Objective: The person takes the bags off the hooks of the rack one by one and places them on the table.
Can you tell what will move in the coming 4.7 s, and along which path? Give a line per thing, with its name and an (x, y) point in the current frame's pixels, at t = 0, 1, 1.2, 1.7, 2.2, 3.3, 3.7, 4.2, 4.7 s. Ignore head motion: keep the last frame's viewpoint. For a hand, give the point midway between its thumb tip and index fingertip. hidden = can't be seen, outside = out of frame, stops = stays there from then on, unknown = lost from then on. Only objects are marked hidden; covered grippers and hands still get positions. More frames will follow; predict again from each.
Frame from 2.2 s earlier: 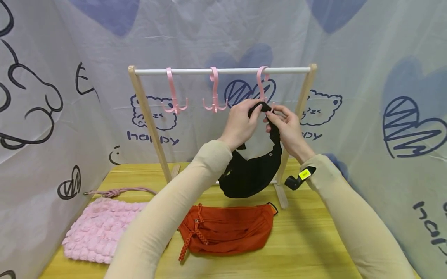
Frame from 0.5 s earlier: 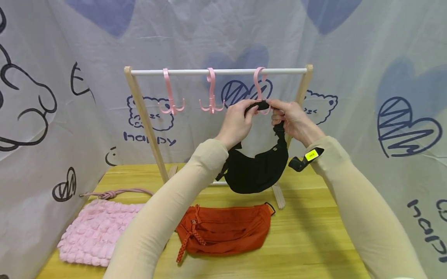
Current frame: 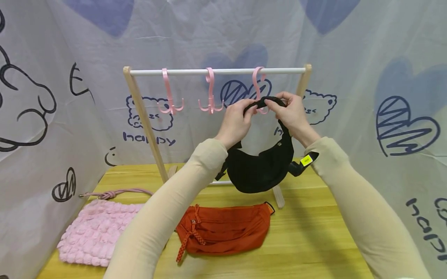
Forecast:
black crescent bag: (259, 169) (259, 165) (259, 167) (259, 167) (260, 168) (253, 175) (259, 175) (261, 179) (260, 180)
left hand: (255, 107) (254, 107) (254, 108) (253, 108) (254, 108) (247, 113) (244, 133) (237, 153) (236, 171)
right hand: (264, 105) (263, 104) (262, 104) (262, 105) (262, 108) (264, 117) (263, 119) (267, 120) (271, 121)

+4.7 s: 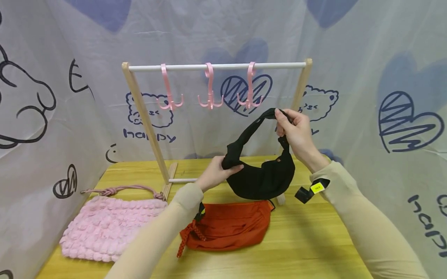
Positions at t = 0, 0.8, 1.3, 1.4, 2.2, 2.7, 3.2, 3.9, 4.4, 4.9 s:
black crescent bag: (261, 177) (258, 177) (257, 175) (256, 175) (258, 176) (260, 177) (260, 176) (263, 180) (269, 185) (276, 190)
left hand: (236, 168) (228, 156) (226, 147) (226, 147) (221, 141) (222, 141) (219, 144) (222, 148) (230, 161) (237, 168)
right hand: (272, 117) (279, 129) (275, 152) (276, 155) (295, 155) (290, 153) (297, 150) (301, 148) (305, 147) (309, 155)

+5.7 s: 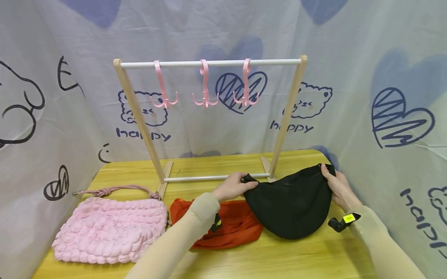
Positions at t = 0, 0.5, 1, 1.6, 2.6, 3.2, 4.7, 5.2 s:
black crescent bag: (291, 205) (294, 211) (294, 217) (295, 219) (294, 220) (304, 220) (308, 224) (308, 223)
left hand: (253, 182) (256, 182) (257, 184) (256, 182) (254, 183) (239, 219) (228, 222) (227, 222)
right hand: (313, 165) (313, 175) (308, 176) (274, 184) (271, 192) (281, 193) (276, 202) (276, 201)

